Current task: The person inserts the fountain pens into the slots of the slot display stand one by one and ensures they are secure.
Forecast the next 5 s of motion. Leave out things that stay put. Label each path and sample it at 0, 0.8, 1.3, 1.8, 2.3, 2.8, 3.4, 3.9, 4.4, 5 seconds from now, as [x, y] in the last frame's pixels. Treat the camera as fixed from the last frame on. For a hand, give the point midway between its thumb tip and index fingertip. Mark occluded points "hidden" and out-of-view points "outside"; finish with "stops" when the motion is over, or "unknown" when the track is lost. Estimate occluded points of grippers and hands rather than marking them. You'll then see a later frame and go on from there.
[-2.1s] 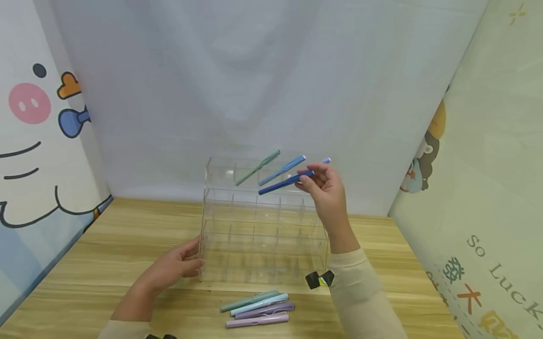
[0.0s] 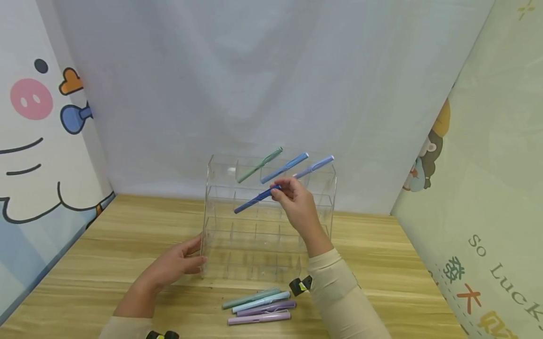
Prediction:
purple fountain pen: [266, 309] [266, 309] [266, 309] [266, 309] [266, 309] [266, 309] [266, 309] [268, 305] [281, 289] [303, 259]
right hand: [269, 186] [288, 186] [297, 230] [290, 270] [287, 290] [289, 295] [288, 296] [286, 287] [287, 268] [308, 238]

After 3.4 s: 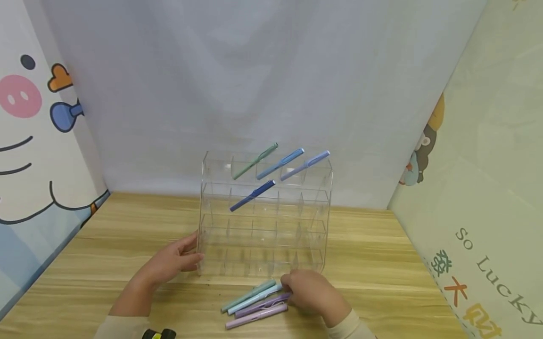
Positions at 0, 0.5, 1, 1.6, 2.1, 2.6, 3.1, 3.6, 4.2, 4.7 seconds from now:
purple fountain pen: [263, 304] [265, 300] [278, 284] [299, 255] [312, 235] [319, 215] [315, 193] [299, 191] [284, 196] [279, 198]
right hand: [284, 291] [283, 283] [283, 263] [304, 234] [324, 217] [336, 205] [332, 186] [313, 180] [295, 185] [291, 186]

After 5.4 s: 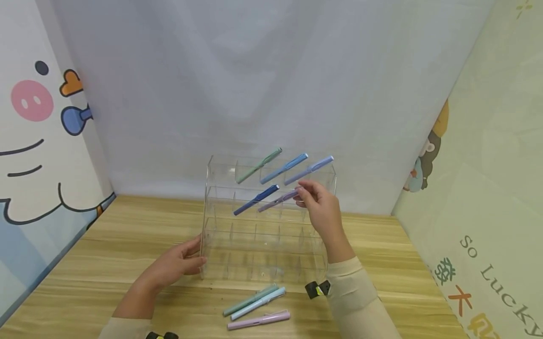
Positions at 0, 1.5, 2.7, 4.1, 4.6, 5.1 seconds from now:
pale pink fountain pen: [259, 320] [259, 320] [259, 320] [258, 320] [264, 312] [290, 272]
right hand: [293, 185] [305, 188] [281, 283] [276, 309] [275, 292] [296, 249]

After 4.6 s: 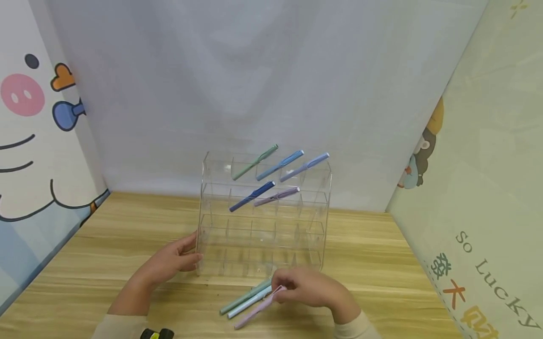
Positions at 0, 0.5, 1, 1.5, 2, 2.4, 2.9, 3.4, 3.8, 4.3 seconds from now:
pale pink fountain pen: [260, 308] [286, 269] [322, 250] [334, 220] [334, 189] [327, 182] [318, 189] [307, 197] [304, 199] [302, 200]
right hand: [271, 289] [292, 245] [322, 222] [341, 200] [344, 170] [337, 167] [327, 173] [317, 181] [315, 185] [313, 188]

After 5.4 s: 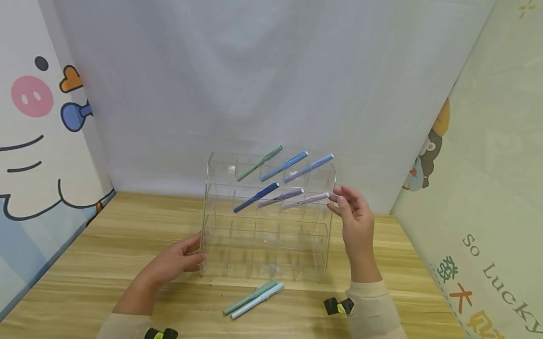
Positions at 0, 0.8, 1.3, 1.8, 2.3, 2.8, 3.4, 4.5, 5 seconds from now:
pale aqua fountain pen: [258, 300] [258, 300] [258, 300] [258, 300] [257, 300] [257, 301] [256, 299] [257, 302] [270, 281]
right hand: [333, 191] [349, 206] [296, 239] [271, 275] [271, 283] [278, 290] [280, 294] [282, 292] [274, 262]

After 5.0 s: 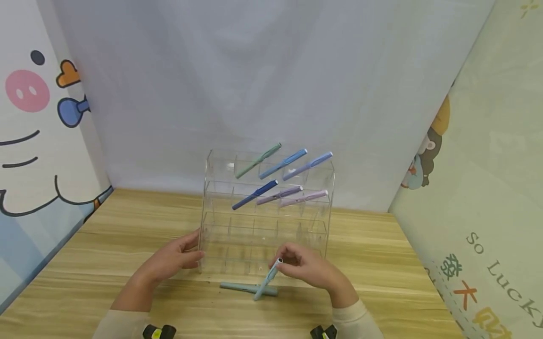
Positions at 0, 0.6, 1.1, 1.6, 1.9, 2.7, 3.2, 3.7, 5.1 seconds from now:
pale aqua fountain pen: [268, 279] [282, 232] [277, 208] [267, 215] [263, 218] [253, 226] stops
right hand: [272, 260] [287, 207] [286, 192] [275, 199] [273, 204] [266, 211] [266, 212] [270, 210] [263, 278]

